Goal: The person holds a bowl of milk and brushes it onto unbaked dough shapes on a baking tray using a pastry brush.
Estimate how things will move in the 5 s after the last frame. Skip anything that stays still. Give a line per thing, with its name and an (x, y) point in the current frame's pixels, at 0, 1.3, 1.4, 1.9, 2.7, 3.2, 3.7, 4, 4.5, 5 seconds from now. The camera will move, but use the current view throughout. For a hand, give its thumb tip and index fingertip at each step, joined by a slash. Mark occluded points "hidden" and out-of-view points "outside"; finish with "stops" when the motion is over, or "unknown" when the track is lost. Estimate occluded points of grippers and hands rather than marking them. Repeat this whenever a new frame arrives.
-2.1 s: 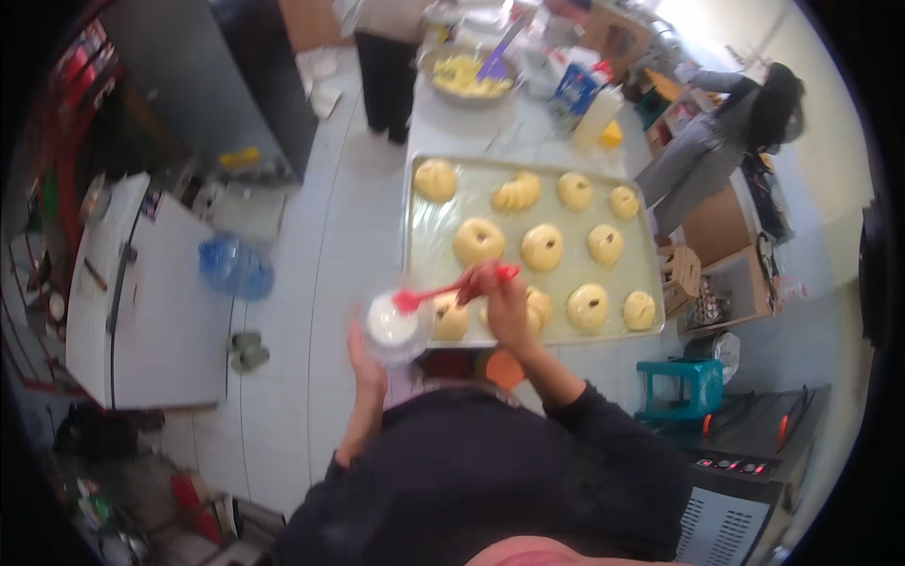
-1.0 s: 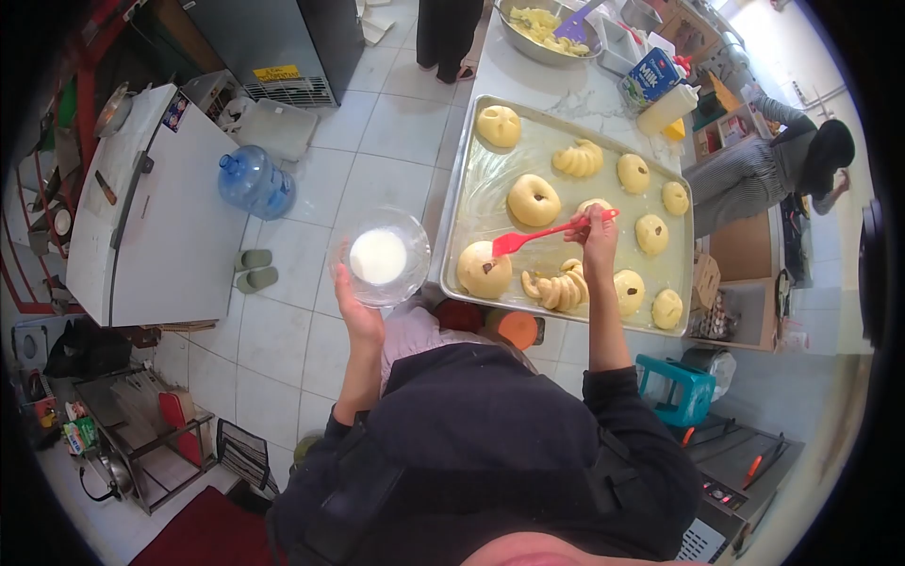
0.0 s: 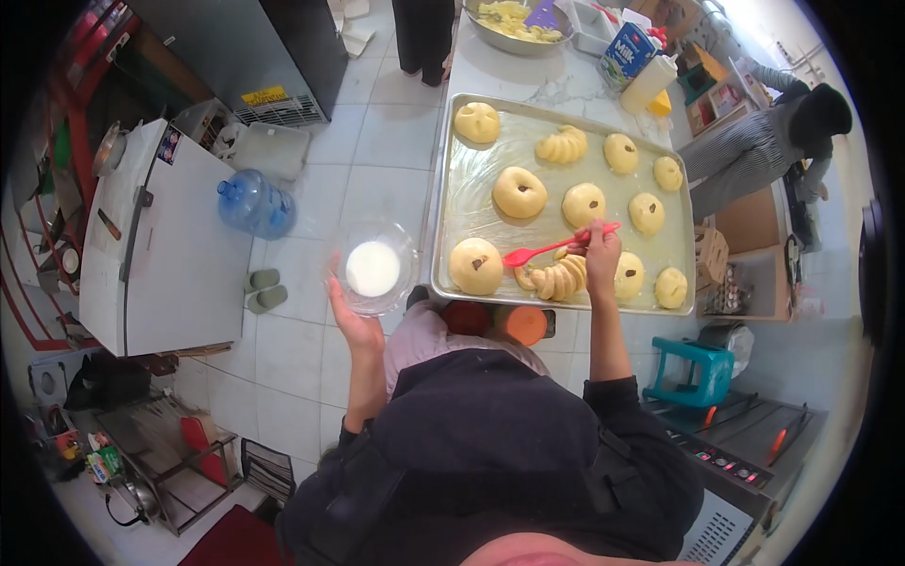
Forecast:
clear bowl of milk: (373, 269) (463, 228) (461, 219) (436, 207) (420, 212) (451, 222) (431, 221) (413, 219) (417, 215) (441, 215)
red pastry brush: (560, 243) (543, 241) (535, 238) (578, 226) (557, 241) (530, 247) (560, 206) (566, 214) (571, 221) (601, 233)
left hand: (331, 280)/(341, 254) (425, 213)/(443, 194) (422, 206)/(440, 190) (396, 198)/(413, 184) (378, 206)/(395, 190) (409, 210)/(426, 194) (392, 214)/(408, 198) (371, 215)/(387, 197) (374, 209)/(390, 193) (397, 209)/(413, 190)
right hand: (600, 216)/(583, 230) (578, 244)/(561, 250) (577, 237)/(560, 243) (618, 242)/(605, 242) (565, 258)/(561, 259) (578, 261)/(561, 262) (608, 222)/(588, 220) (596, 217)/(581, 220) (582, 229)/(572, 230) (650, 251)/(630, 251)

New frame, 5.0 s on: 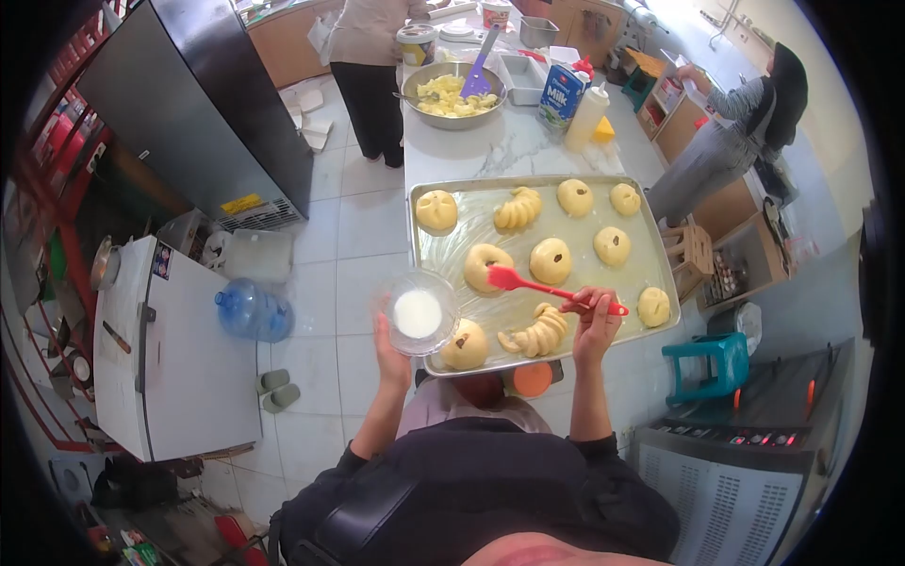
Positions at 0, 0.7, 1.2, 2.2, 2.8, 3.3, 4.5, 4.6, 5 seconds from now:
clear bowl of milk: (417, 311) (327, 323) (278, 300) (408, 192) (408, 127) (434, 132) (452, 141) (453, 143) (456, 150)
red pastry brush: (557, 293) (356, 297) (297, 282) (519, 257) (504, 218) (520, 252) (482, 235) (469, 235) (489, 226)
left hand: (378, 315)/(389, 294) (289, 327)/(306, 308) (245, 291)/(265, 276) (382, 170)/(406, 177) (384, 110)/(406, 114) (413, 112)/(434, 119) (434, 117)/(456, 128) (435, 118)/(456, 130) (440, 125)/(461, 139)
right hand: (604, 296)/(587, 300) (385, 278)/(379, 293) (324, 264)/(317, 277) (562, 253)/(548, 263) (537, 209)/(523, 220) (561, 258)/(543, 263) (498, 240)/(487, 249) (473, 240)/(468, 251) (495, 240)/(491, 245)

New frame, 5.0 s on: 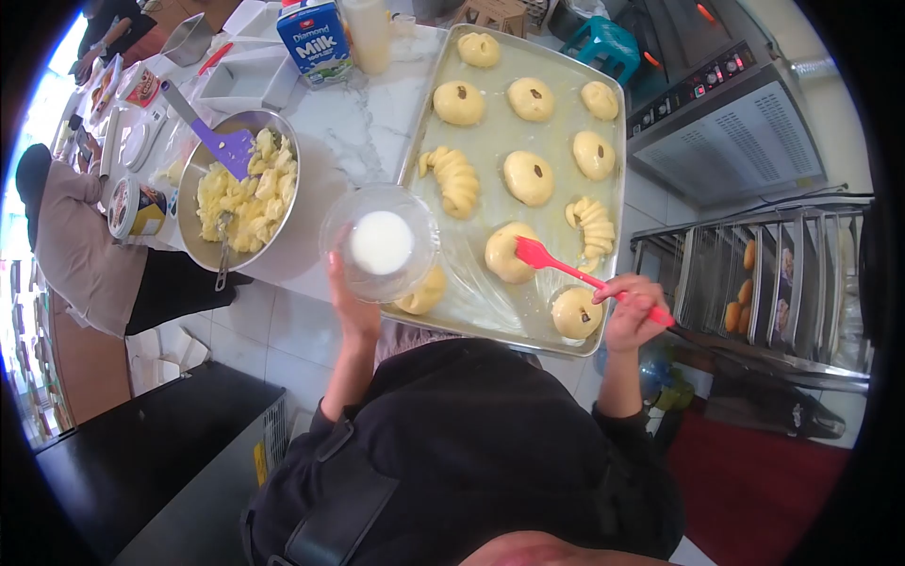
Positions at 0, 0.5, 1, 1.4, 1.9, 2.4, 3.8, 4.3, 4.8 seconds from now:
clear bowl of milk: (379, 243) (383, 262) (308, 263) (322, 260) (333, 263) (379, 272) (317, 259) stops
red pastry brush: (591, 280) (494, 245) (505, 269) (479, 310) (494, 303) (440, 273) (454, 315) (487, 305) (506, 283)
left hand: (331, 254)/(352, 224) (334, 272)/(350, 245) (270, 288)/(282, 257) (281, 284)/(295, 252) (292, 285)/(307, 252) (332, 286)/(345, 255) (279, 285)/(288, 254) stops
right hand: (639, 294)/(621, 293) (575, 224)/(547, 241) (562, 253)/(544, 265) (528, 302)/(515, 307) (530, 304)/(517, 302) (472, 265)/(464, 273) (476, 317)/(481, 320) (503, 312)/(501, 312) (536, 296)/(530, 300)

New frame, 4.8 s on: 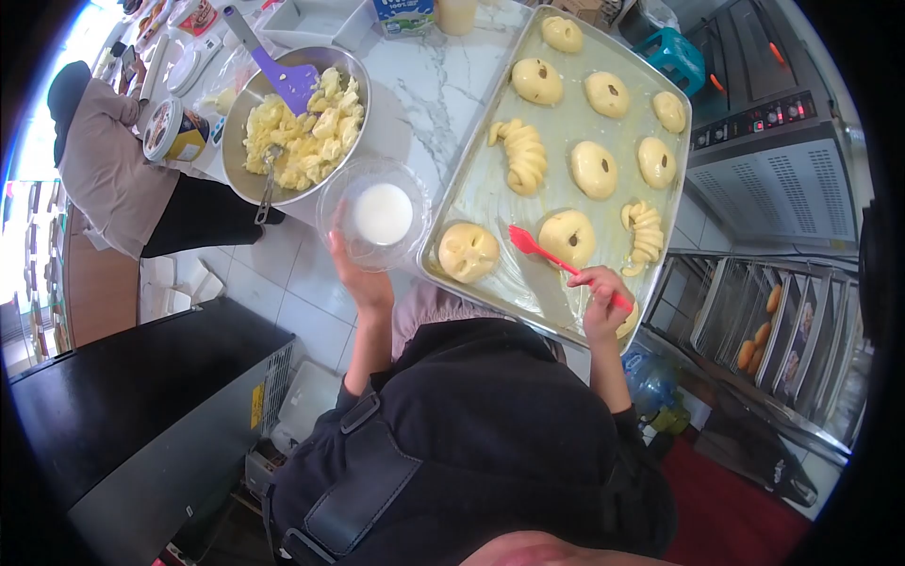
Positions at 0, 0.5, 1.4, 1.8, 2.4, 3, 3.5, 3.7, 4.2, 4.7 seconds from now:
clear bowl of milk: (378, 214) (402, 219) (387, 205) (396, 202) (406, 209) (448, 232) (374, 212) (373, 215) (376, 212) (376, 208)
red pastry brush: (568, 269) (582, 273) (568, 269) (528, 325) (529, 324) (545, 242) (536, 231) (545, 217) (513, 208) (554, 232)
left hand: (331, 233)/(346, 200) (354, 232)/(374, 201) (338, 222)/(360, 192) (349, 216)/(368, 188) (358, 220)/(376, 192) (397, 232)/(415, 204) (330, 231)/(345, 200) (327, 231)/(341, 201) (328, 228)/(347, 195) (329, 224)/(347, 193)
right hand: (597, 288)/(586, 291) (645, 312)/(621, 301) (621, 268)/(600, 277) (527, 354)/(540, 348) (539, 353)/(543, 347) (604, 236)/(578, 248) (595, 207)/(577, 224) (600, 197)/(578, 214) (553, 172)/(539, 195) (608, 213)/(589, 230)

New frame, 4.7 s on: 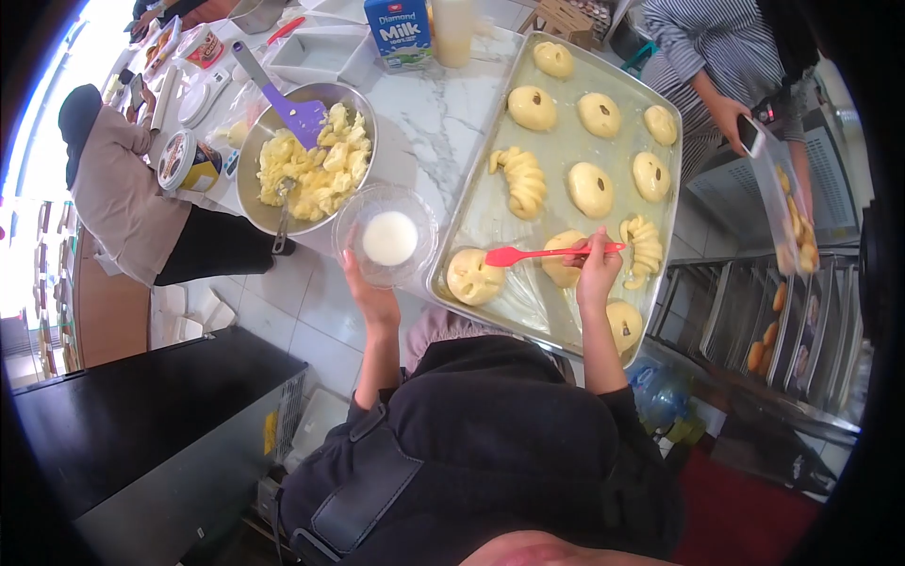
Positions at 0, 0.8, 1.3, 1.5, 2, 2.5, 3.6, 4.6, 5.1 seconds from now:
clear bowl of milk: (387, 236) (386, 238) (383, 236) (384, 236) (389, 232) (388, 232) (405, 232) (468, 215) (439, 205)
red pastry brush: (554, 252) (514, 239) (481, 250) (506, 232) (513, 247) (534, 241) (532, 304) (601, 197) (591, 196)
left hand: (344, 252)/(359, 223) (341, 255)/(354, 227) (340, 253)/(352, 224) (340, 253)/(353, 224) (343, 248)/(358, 219) (342, 249)/(357, 219) (360, 244)/(374, 215) (425, 219)/(439, 197) (398, 213)/(418, 192)
right hand: (604, 230)/(587, 247) (537, 218)/(527, 235) (493, 217)/(492, 236) (523, 203)/(514, 225) (526, 235)/(521, 245) (567, 212)/(554, 229) (550, 296)/(544, 304) (665, 198)/(641, 208) (642, 191)/(619, 198)

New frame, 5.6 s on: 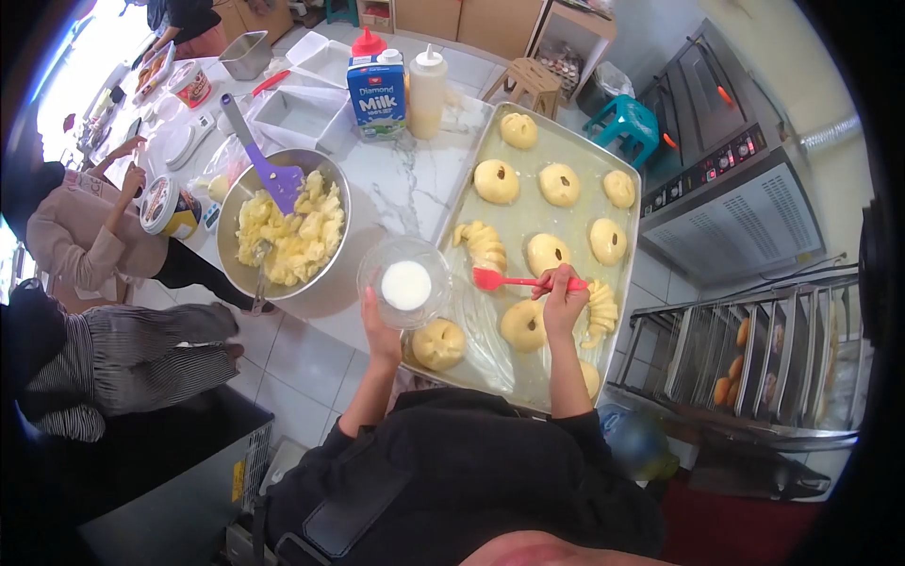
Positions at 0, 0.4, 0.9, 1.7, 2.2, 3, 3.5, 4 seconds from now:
clear bowl of milk: (404, 283) (417, 283) (443, 294) (412, 287) (418, 286) (412, 287) (402, 287) (410, 286)
red pastry brush: (529, 282) (564, 283) (533, 286) (519, 242) (547, 279) (525, 233) (501, 220) (553, 270)
left hand: (366, 289)/(383, 268) (377, 287)/(395, 266) (403, 294)/(421, 279) (371, 293)/(389, 273) (381, 288)/(397, 270) (376, 292)/(393, 274) (363, 293)/(377, 273) (372, 291)/(389, 272)
right hand: (565, 266)/(549, 279) (617, 280)/(595, 291) (597, 267)/(574, 286) (553, 224)/(538, 239) (595, 266)/(570, 278) (569, 216)/(551, 231) (530, 193)/(515, 213) (595, 258)/(575, 272)

